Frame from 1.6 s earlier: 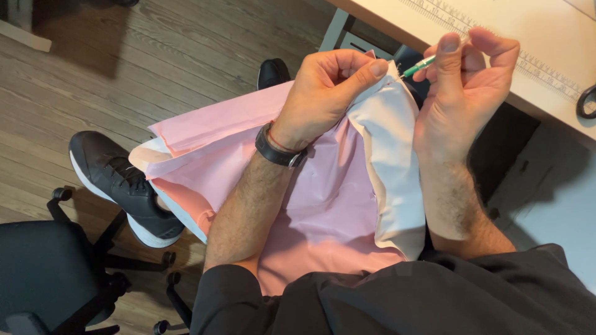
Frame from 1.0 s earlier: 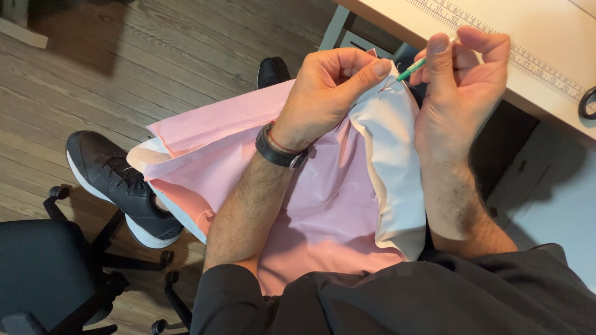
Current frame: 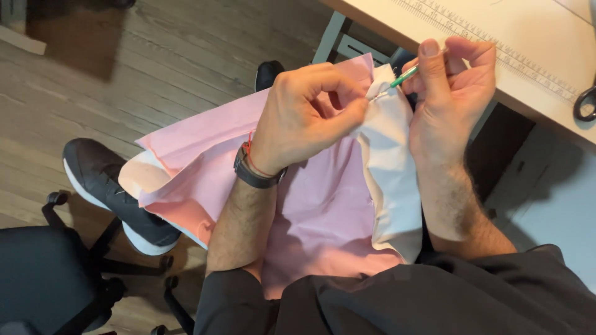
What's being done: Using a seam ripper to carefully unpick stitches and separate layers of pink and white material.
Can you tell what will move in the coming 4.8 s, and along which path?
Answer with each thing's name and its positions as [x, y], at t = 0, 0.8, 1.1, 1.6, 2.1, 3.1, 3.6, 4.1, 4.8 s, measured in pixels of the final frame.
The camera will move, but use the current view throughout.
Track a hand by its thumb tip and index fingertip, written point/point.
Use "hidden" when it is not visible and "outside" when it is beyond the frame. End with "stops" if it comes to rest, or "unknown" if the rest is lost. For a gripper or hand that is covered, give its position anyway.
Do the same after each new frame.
green seam ripper: [413, 71] [418, 64] [412, 65] [400, 72] [401, 71] [385, 77] [458, 52] [411, 69] [387, 69]
left hand: [364, 99]/[357, 96] [356, 85]/[350, 94] [356, 85]/[350, 93] [352, 80]/[351, 87] [352, 79]/[354, 87] [354, 74]/[354, 84] [349, 100]/[343, 102] [349, 92]/[340, 97] [345, 87]/[343, 94]
right hand: [434, 48]/[450, 50] [435, 47]/[450, 49] [435, 44]/[450, 45] [416, 45]/[427, 48] [426, 52]/[449, 55] [409, 49]/[426, 47] [487, 42]/[501, 23] [422, 57]/[453, 46] [403, 55]/[424, 38]

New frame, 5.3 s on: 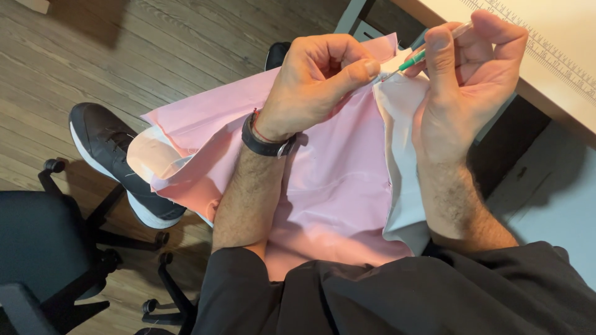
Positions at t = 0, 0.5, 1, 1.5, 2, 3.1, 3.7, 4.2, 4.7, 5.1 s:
green seam ripper: [422, 55] [413, 51] [417, 56] [407, 52] [396, 64] [412, 53] [409, 64] [391, 57] [420, 41] outside
pink and white fabric piece: [317, 163] [316, 162] [313, 163] [312, 161] [313, 162] [312, 163] [310, 162] [309, 163] [311, 164] [319, 181]
left hand: [371, 66]/[369, 78] [370, 64]/[372, 74] [365, 61]/[366, 73] [366, 58]/[368, 72] [366, 57]/[359, 73] [352, 69]/[344, 75] [355, 71]/[340, 73] [354, 69]/[338, 71] [335, 41]/[328, 58] [327, 73]/[304, 55]
right hand: [441, 41]/[471, 32] [433, 32]/[454, 19] [435, 42]/[462, 36] [429, 37]/[452, 28] [409, 47]/[443, 41] [431, 36]/[451, 30] [422, 49]/[453, 49] [409, 40]/[423, 30] [424, 33]/[439, 20] [500, 3]/outside

